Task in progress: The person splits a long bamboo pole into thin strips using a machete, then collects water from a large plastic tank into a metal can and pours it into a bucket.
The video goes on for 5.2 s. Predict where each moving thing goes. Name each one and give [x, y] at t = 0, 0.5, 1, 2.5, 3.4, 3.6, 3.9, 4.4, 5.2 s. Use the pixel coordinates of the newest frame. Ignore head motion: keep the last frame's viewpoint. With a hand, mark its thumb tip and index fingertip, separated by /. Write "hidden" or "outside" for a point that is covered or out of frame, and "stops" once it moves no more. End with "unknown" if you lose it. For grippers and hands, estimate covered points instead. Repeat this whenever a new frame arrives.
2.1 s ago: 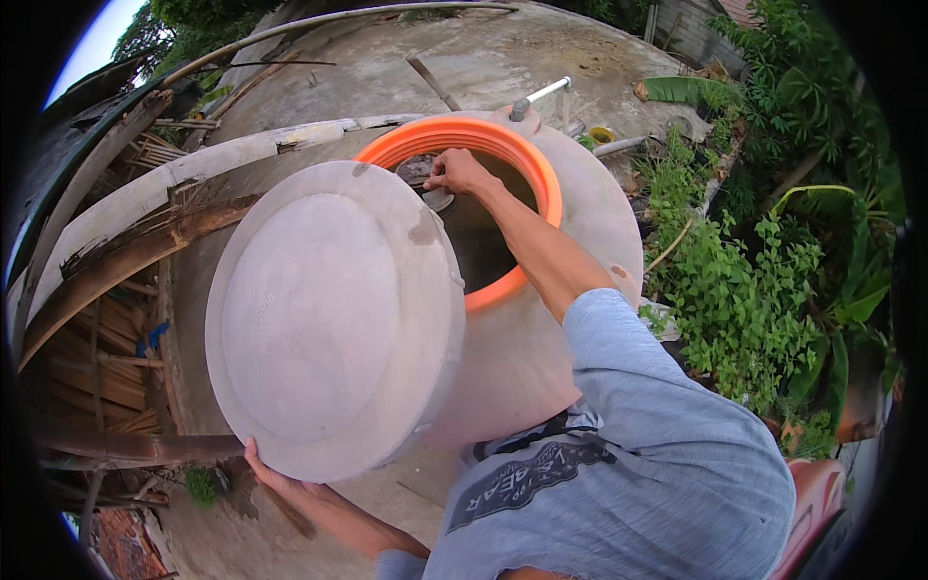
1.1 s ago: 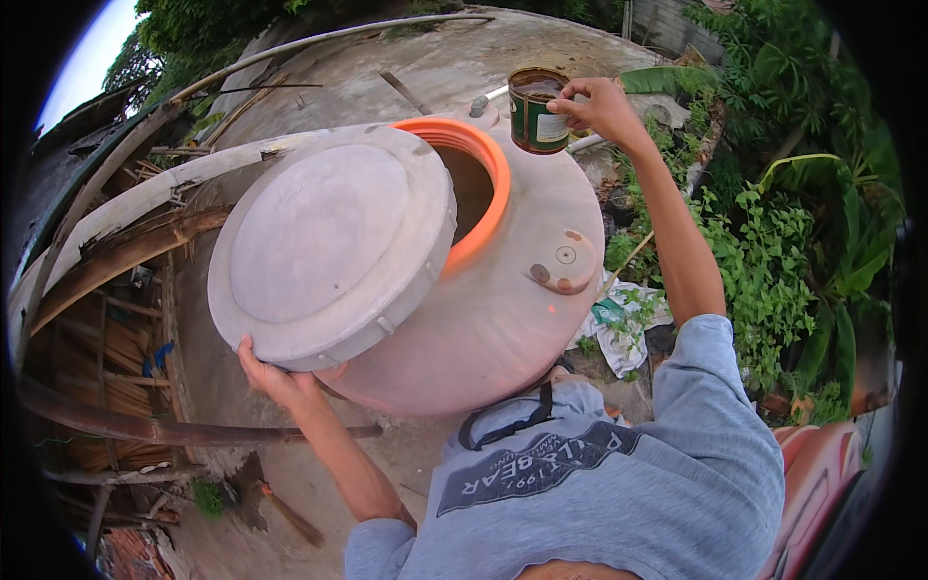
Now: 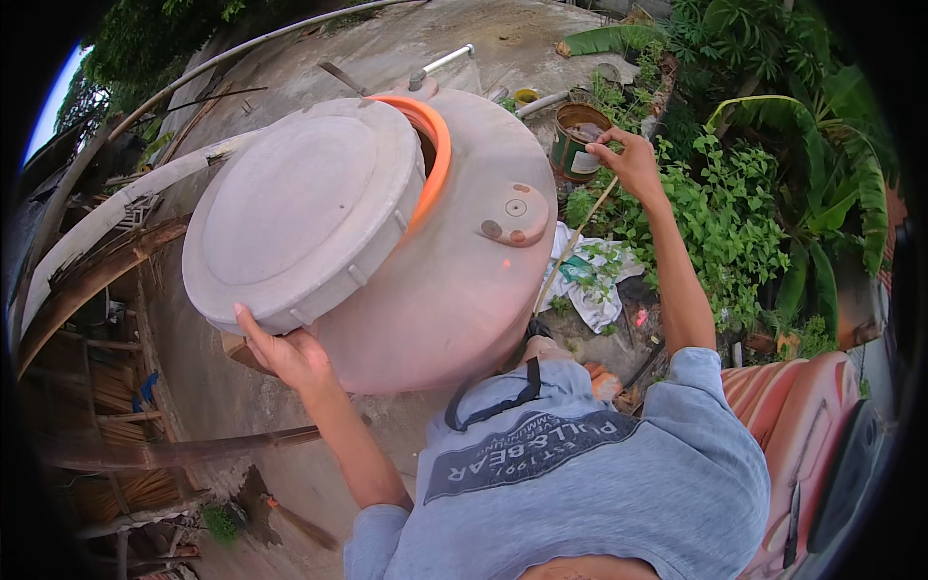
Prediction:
green metal can: [580, 144] [583, 160] [588, 172] [637, 221] [716, 218] [731, 233] [739, 246] [748, 279] [676, 148]
round grey plastic tank lid: [302, 213] [315, 194] [325, 176] stops
left hand: [240, 306]/[242, 301] [289, 253]/[279, 253] [370, 265]/[377, 268] [643, 213]/[622, 199] [728, 211]/[704, 193] [739, 225]/[716, 207] [748, 236]/[726, 219] [746, 261]/[735, 270] [643, 148]/[644, 153]
right hand: [588, 147]/[599, 147] [593, 166]/[603, 166] [598, 185]/[609, 183] [654, 223]/[647, 224] [722, 226]/[718, 222] [736, 234]/[732, 230] [752, 261]/[741, 260] [760, 283]/[749, 286] [676, 147]/[696, 152]

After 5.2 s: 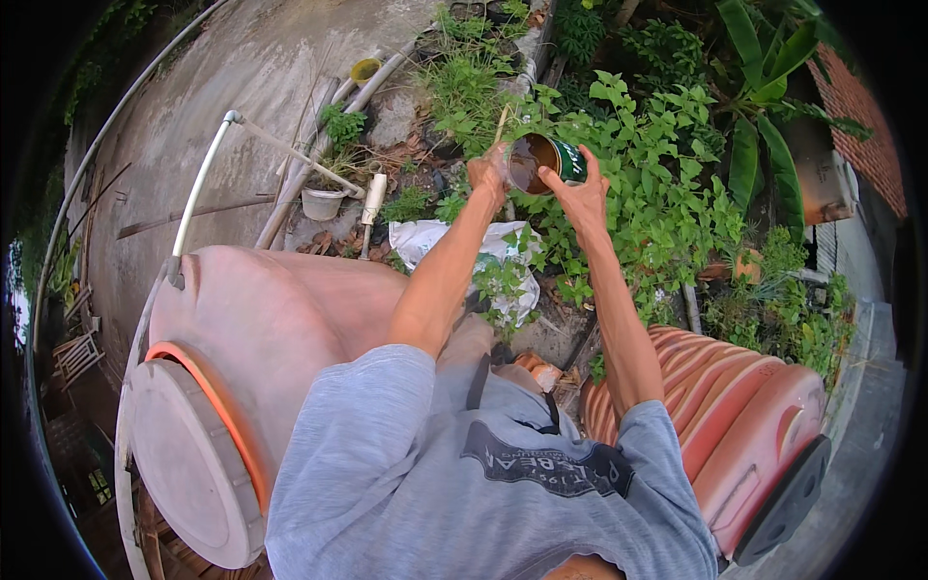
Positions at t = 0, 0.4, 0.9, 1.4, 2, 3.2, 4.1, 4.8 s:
green metal can: [547, 162] [464, 112] [504, 159] [459, 127] [587, 259] outside hidden [528, 132]
left hand: [501, 148]/[505, 153] [398, 114]/[404, 122] [413, 167]/[415, 166] [395, 121]/[406, 131] [359, 172]/[362, 176] [375, 272]/[385, 271] [408, 294]/[413, 294] [414, 317]/[420, 314]
right hand: [543, 171]/[584, 151] [466, 98]/[485, 110] [499, 158]/[539, 155] [473, 112]/[479, 126] [598, 256]/[596, 258] outside [595, 314]/[619, 335] [535, 105]/[540, 134]

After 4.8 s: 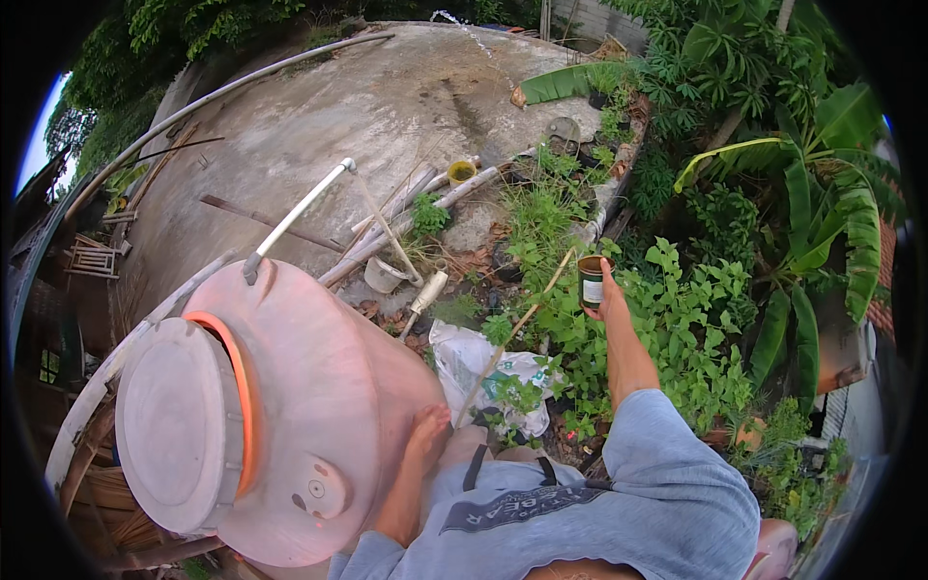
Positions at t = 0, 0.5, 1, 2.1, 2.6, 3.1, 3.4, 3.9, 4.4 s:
green metal can: [593, 283] [605, 275] [618, 267] [536, 355] [506, 358] [485, 361] [479, 342] [435, 379] [277, 352]
round grey plastic tank lid: [178, 426] [178, 426] [178, 426] [178, 426] [178, 426] [178, 426] [178, 426] [180, 432] [177, 460]
left hand: [440, 405]/[445, 405] [431, 432]/[433, 434] [403, 500]/[417, 502] [409, 531]/[391, 541] [456, 560]/[462, 560] [432, 569]/[434, 571] [262, 570]/[246, 573] [143, 473]/[158, 458] [158, 505]/[160, 484]
right hand: [606, 262]/[601, 286] [613, 482]/[605, 498] [620, 255]/[642, 277] [519, 352]/[555, 332] [486, 360]/[513, 330] [468, 353]/[494, 338] [496, 334]/[484, 328] [456, 401]/[454, 366] [302, 373]/[295, 340]

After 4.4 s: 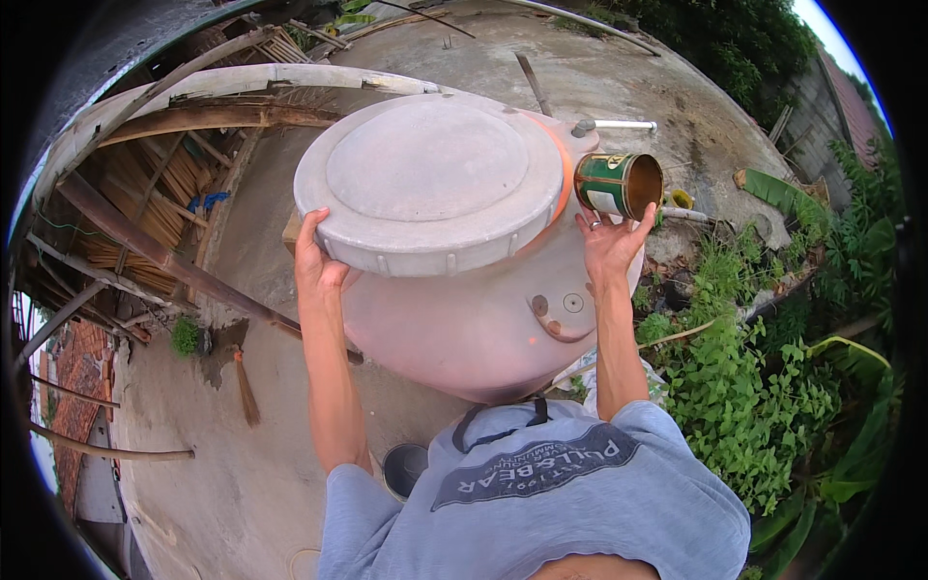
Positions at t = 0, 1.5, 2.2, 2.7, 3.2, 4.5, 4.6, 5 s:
green metal can: [619, 186] outside outside [499, 577] [514, 565] [435, 183] [426, 159] [498, 192]
round grey plastic tank lid: [429, 181] [638, 503] [626, 489] [537, 445] [526, 419] [471, 408] stops
left hand: [326, 208]/[331, 200] [611, 408]/[631, 399] [615, 469]/[642, 427] [541, 444]/[554, 416] [514, 405]/[528, 384] [429, 246]/[421, 197] [418, 203]/[407, 175] [496, 194]/[496, 178]
right hand: [656, 209]/[620, 192] outside outside outside outside/[514, 568] [473, 186]/[467, 182] [458, 171]/[466, 168] [473, 210]/[480, 225]

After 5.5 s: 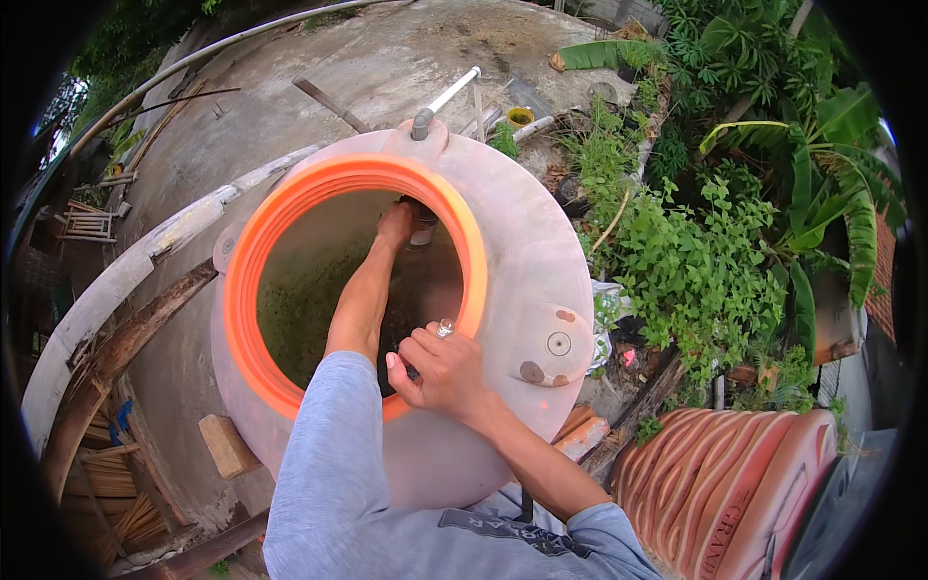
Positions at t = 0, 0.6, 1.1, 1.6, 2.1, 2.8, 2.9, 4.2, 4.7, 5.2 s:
left hand: [422, 231]/[416, 216] [432, 212]/[424, 205] [428, 213]/[420, 207] [437, 209]/[429, 202] [433, 213]/[423, 208] [428, 210]/[420, 205] [429, 212]/[421, 206] [431, 210]/[422, 209] [431, 208]/[422, 204] [423, 210]/[414, 206]
right hand: [394, 352]/[417, 365] [390, 431]/[383, 381] [478, 421]/[506, 367] [459, 436]/[485, 381] [449, 439]/[468, 386] [451, 436]/[470, 381] [453, 433]/[482, 379] [463, 435]/[472, 390] [461, 430]/[473, 383] [434, 428]/[456, 369]

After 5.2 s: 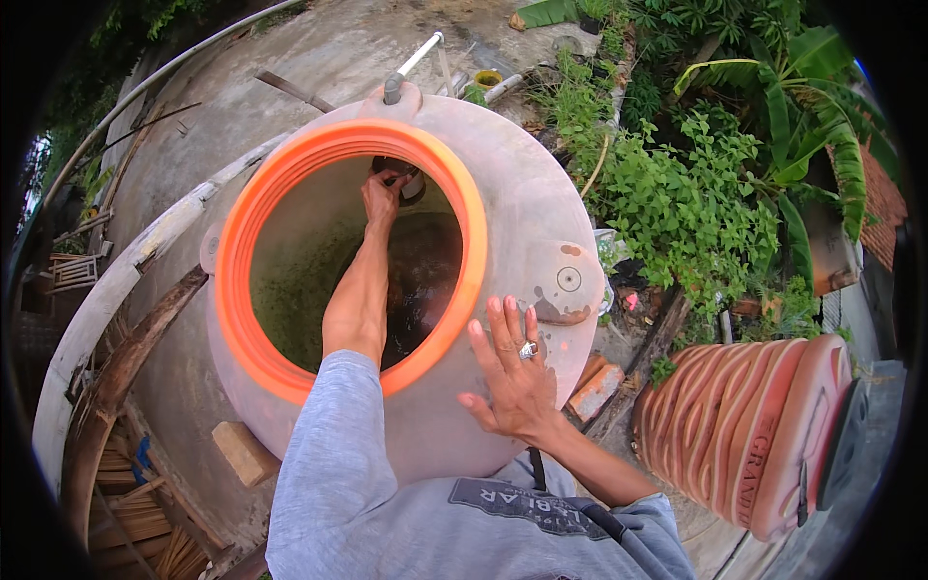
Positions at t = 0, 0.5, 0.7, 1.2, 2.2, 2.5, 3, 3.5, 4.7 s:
green metal can: [402, 181] [376, 215] [359, 227] [541, 307] [530, 548] [495, 530] [474, 520] [467, 536] [588, 363]
left hand: [406, 178]/[397, 176] [370, 229]/[360, 222] [346, 242]/[337, 237] [471, 348]/[473, 333] [427, 243]/[399, 204] [442, 245]/[405, 204] [450, 260]/[414, 209] [450, 266]/[414, 211] [502, 412]/[508, 370]
right hand: [456, 390]/[469, 322] [468, 351]/[476, 302] [474, 330]/[489, 283] [491, 388]/[623, 267] [516, 539]/[544, 555] [484, 522]/[504, 539] [461, 516]/[479, 529] [460, 525]/[480, 535] [549, 411]/[666, 319]

